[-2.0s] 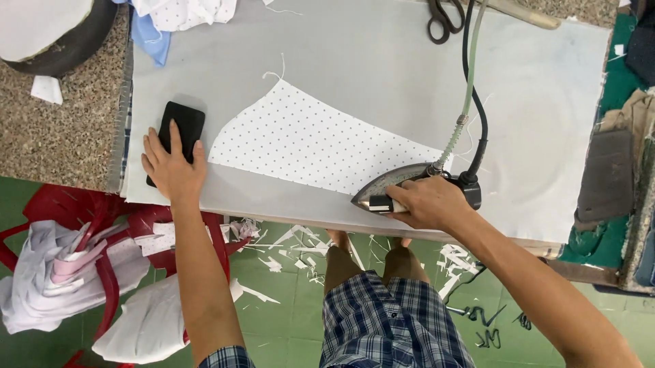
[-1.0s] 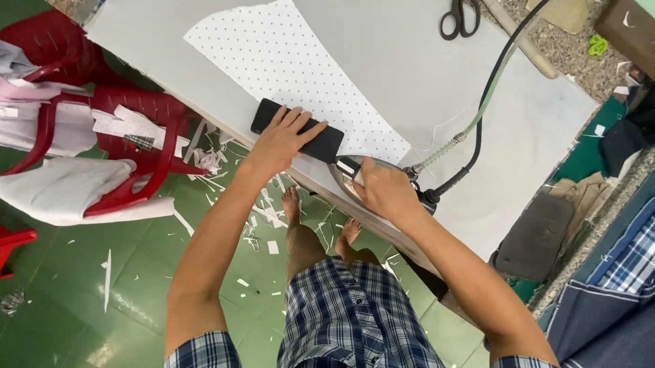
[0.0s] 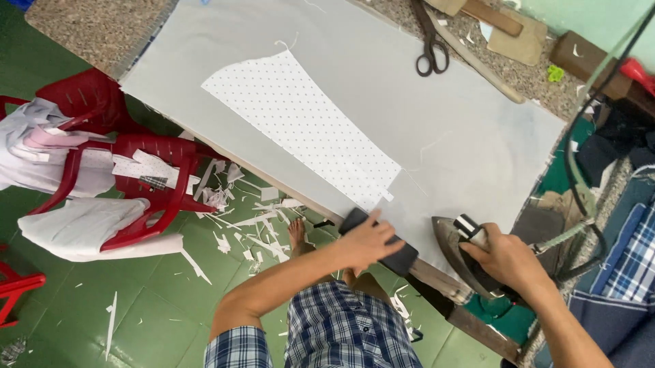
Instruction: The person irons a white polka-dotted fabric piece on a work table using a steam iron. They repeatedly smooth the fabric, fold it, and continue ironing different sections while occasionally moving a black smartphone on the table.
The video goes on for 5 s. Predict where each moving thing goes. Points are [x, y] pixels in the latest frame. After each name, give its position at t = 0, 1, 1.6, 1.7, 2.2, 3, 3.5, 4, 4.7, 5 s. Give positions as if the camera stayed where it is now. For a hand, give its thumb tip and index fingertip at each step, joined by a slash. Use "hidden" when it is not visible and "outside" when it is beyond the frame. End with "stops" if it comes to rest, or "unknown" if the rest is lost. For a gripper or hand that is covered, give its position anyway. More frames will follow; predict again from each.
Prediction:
steam iron: [476, 256] [205, 48] [271, 37] [274, 31] [327, 28] [373, 135] [408, 165] [474, 216] [478, 215] [383, 177]
black smartphone: [379, 241] [280, 134] [245, 94] [246, 97] [260, 67] [263, 68] [324, 136] [374, 158] [349, 82] [316, 115]
left hand: [366, 265]/[405, 243] [291, 144]/[304, 129] [250, 110]/[264, 93] [252, 116]/[265, 93] [272, 85]/[274, 59] [281, 76]/[271, 51] [336, 152]/[341, 127] [368, 177]/[397, 158] [349, 101]/[363, 75] [307, 131]/[330, 121]
right hand: [463, 245]/[482, 242] [178, 52]/[197, 46] [246, 40]/[267, 36] [246, 33]/[268, 31] [299, 27]/[321, 22] [350, 131]/[365, 126] [386, 162]/[398, 157] [458, 207]/[473, 209] [479, 197]/[494, 192] [383, 164]/[405, 171]

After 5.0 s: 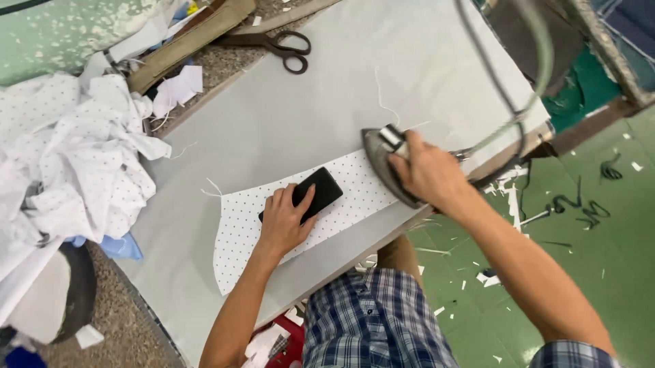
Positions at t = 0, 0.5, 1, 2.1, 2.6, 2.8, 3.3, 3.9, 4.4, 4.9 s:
steam iron: [404, 167] [371, 190] [368, 186] [392, 165] [414, 153] [438, 130] [466, 83] [460, 75] [259, 217] [224, 238]
black smartphone: [303, 199] [310, 216] [308, 216] [309, 215] [307, 219] [339, 195] [400, 159] [408, 165] stops
left hand: [315, 214]/[315, 188] [322, 229]/[322, 205] [320, 230]/[319, 205] [323, 227]/[318, 205] [320, 232]/[323, 206] [355, 203]/[346, 180] [420, 155]/[394, 147] [319, 199]/[285, 199] [246, 261]/[225, 273] [248, 258]/[227, 273]
right hand: [392, 162]/[408, 139] [346, 178]/[367, 180] [349, 171]/[368, 175] [369, 141]/[395, 150] [392, 138]/[414, 136] [414, 120]/[438, 114] [495, 115]/[493, 73] [440, 72]/[441, 43] [235, 246]/[231, 227] [200, 273]/[200, 250]

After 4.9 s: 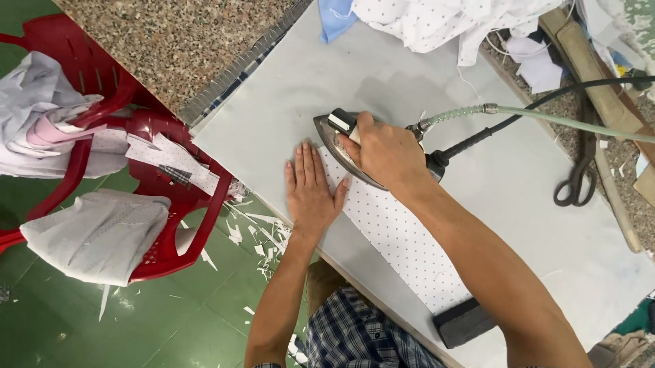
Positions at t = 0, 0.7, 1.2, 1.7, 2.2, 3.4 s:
steam iron: [374, 150] [513, 251] [582, 279] stops
black smartphone: [469, 320] [469, 320] [482, 311] [481, 306] [493, 306] [445, 289]
large dark scissors: [584, 155] [584, 155] [584, 155] [574, 131] hidden [562, 305]
left hand: [350, 179]/[315, 149] [352, 196]/[324, 166] [506, 354]/[496, 312] [496, 341]/[496, 309] [500, 335]/[497, 311] [452, 325]/[455, 304]
right hand: [343, 141]/[368, 134] [516, 249]/[529, 239] [590, 225]/[605, 213] [548, 162]/[591, 142] [514, 190]/[504, 166] [533, 332]/[540, 309]

